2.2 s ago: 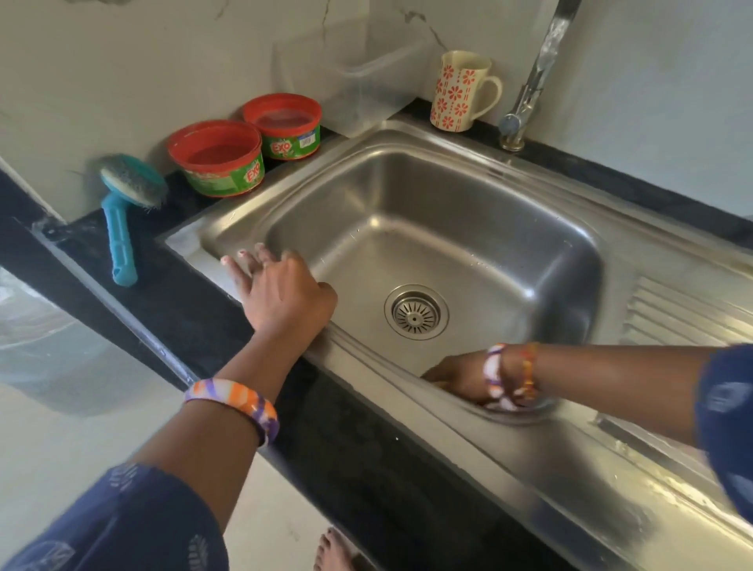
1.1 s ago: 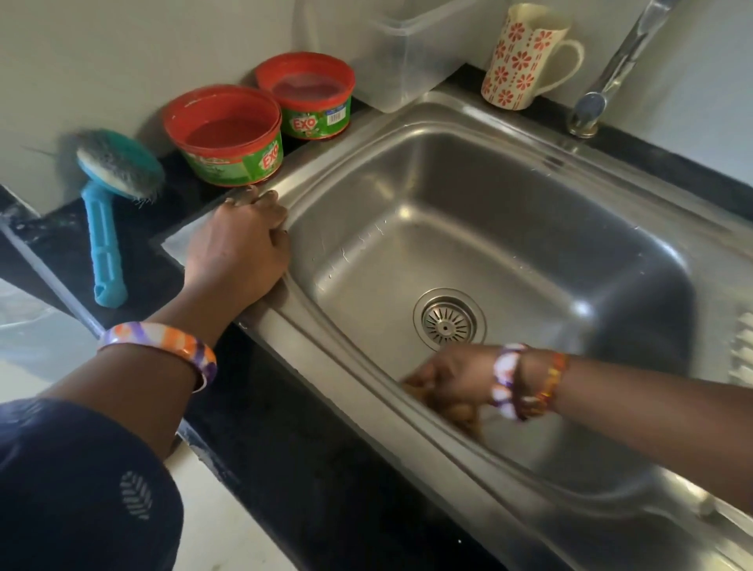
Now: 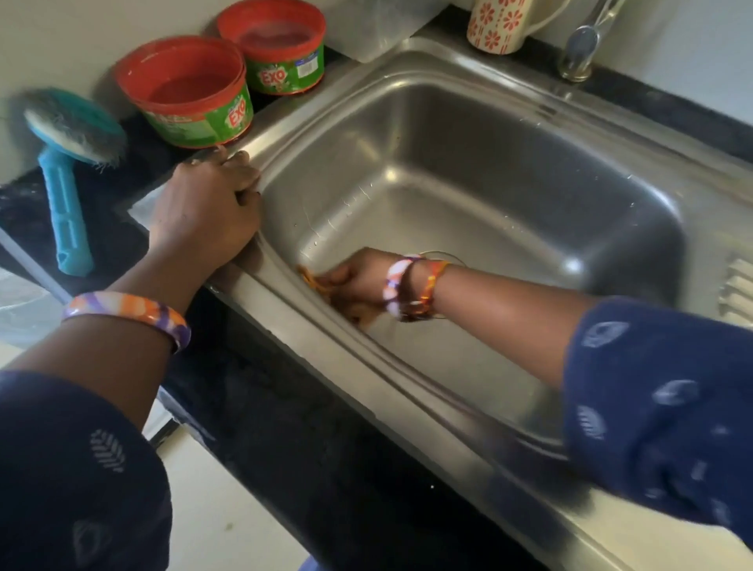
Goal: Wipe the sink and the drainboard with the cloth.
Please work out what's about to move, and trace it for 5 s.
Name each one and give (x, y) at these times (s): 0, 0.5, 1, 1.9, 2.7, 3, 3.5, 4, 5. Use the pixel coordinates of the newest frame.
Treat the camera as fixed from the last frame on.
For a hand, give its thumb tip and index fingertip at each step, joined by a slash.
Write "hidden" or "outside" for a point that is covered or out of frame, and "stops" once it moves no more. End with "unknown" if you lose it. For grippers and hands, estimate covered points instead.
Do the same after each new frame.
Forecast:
orange cloth: (339, 299) (332, 293) (390, 344) (486, 379) (461, 218) (490, 231) (551, 259) (556, 261) (620, 166)
left hand: (249, 180)/(253, 157) (252, 184)/(252, 158) (251, 184)/(254, 159) (246, 182)/(251, 164) (250, 181)/(256, 158) (252, 183)/(256, 157) (326, 149)/(332, 117) (456, 142)/(489, 84) (485, 104)/(526, 97)
right hand: (345, 316)/(329, 314) (316, 286)/(300, 279) (403, 360)/(396, 360) (492, 380)/(490, 372) (449, 233)/(454, 225) unknown

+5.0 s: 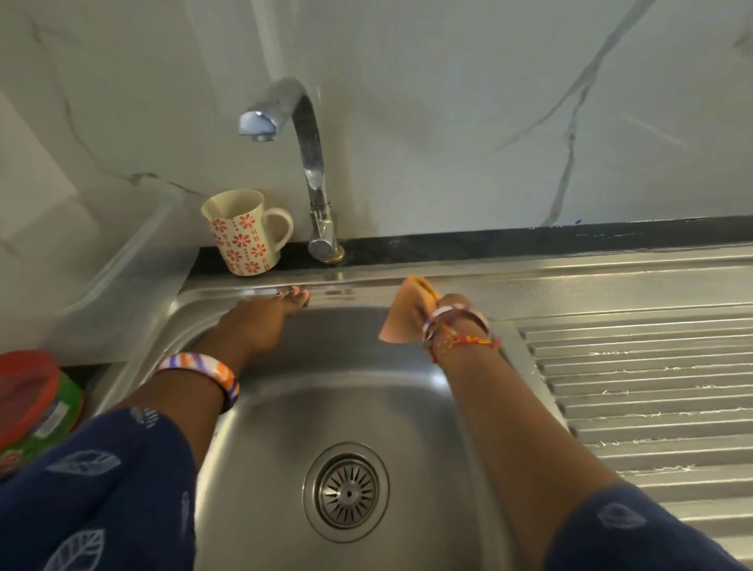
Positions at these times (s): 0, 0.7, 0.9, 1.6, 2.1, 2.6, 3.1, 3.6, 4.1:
orange cloth: (408, 312) (398, 313) (395, 313) (430, 343) (482, 431) (237, 317) (321, 301) (380, 304) (240, 298)
left hand: (277, 316)/(308, 289) (133, 438)/(138, 366) (130, 441)/(138, 366) (126, 441)/(138, 374) (127, 444)/(138, 376) (128, 443)/(141, 374) (135, 442)/(141, 373) (131, 444)/(139, 375) (137, 445)/(145, 371)

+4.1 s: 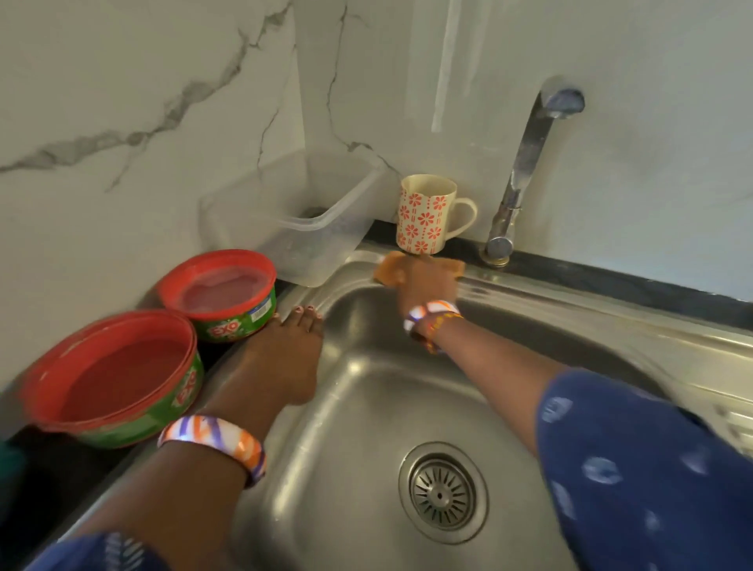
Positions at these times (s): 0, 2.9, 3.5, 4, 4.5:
orange cloth: (406, 270) (361, 375) (408, 328) (231, 441) (248, 424)
left hand: (303, 359)/(322, 302) (232, 395)/(270, 337) (193, 451)/(207, 422) (163, 487)/(155, 462) (175, 477)/(160, 460)
right hand: (406, 264)/(397, 257) (358, 448)/(371, 437) (403, 318)/(386, 337) (252, 452)/(202, 426) (261, 465)/(231, 425)

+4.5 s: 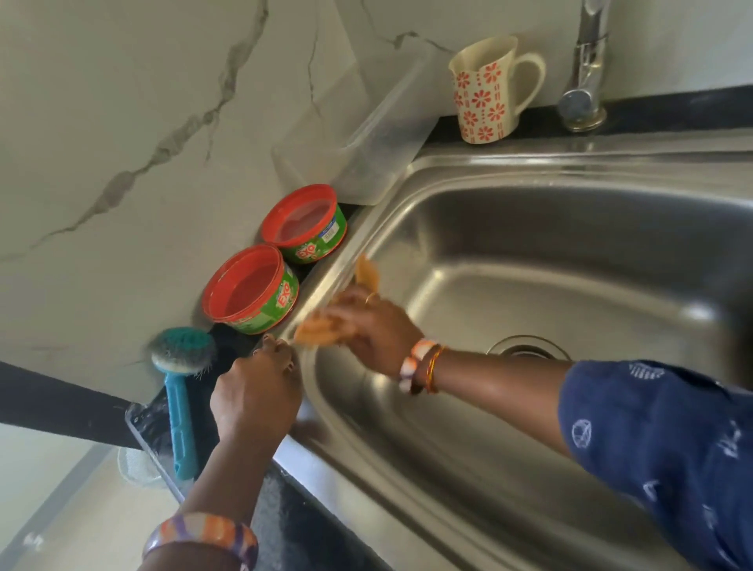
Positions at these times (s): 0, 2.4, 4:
orange cloth: (333, 318) (409, 408) outside
left hand: (288, 350)/(283, 341) (281, 364)/(285, 348) (482, 542)/(505, 521)
right hand: (345, 346)/(323, 320) (374, 400)/(370, 405) outside

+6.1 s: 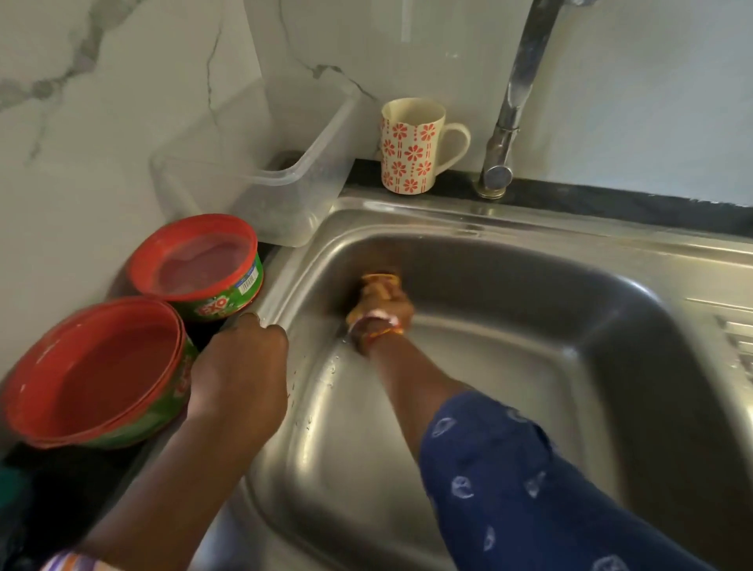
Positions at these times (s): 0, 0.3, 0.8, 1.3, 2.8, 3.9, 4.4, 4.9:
orange cloth: (374, 292) (359, 327) (594, 373) (489, 566) (303, 437) (597, 334) (610, 411) (634, 552)
left hand: (284, 354)/(280, 331) (283, 353)/(284, 336) (272, 351)/(273, 336) (257, 354)/(266, 335) (264, 349)/(276, 333) (279, 329)/(287, 312) (297, 395)/(289, 338) (530, 539)/(499, 492)
right hand: (373, 299)/(375, 286) (363, 362)/(365, 361) (550, 388)/(545, 379) (449, 528)/(451, 542) (346, 471)/(349, 467) (578, 377)/(585, 363) unknown

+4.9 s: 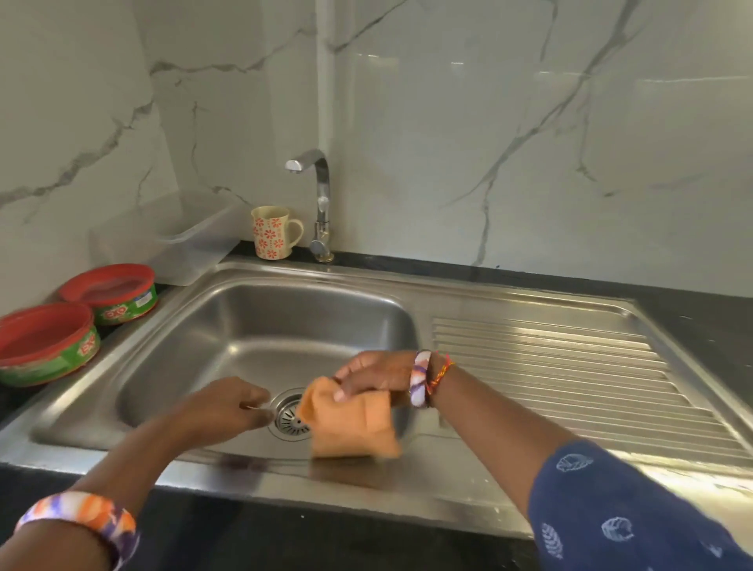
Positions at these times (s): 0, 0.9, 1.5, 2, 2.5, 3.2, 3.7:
orange cloth: (349, 420) (433, 368) (257, 288) (224, 269) (201, 256) stops
left hand: (286, 410)/(282, 401) (411, 356)/(411, 354) (237, 282)/(238, 279) (114, 185)/(114, 189) (104, 176)/(107, 180) outside outside
right hand: (336, 388)/(340, 389) (449, 334)/(448, 349) (259, 290)/(264, 300) unknown

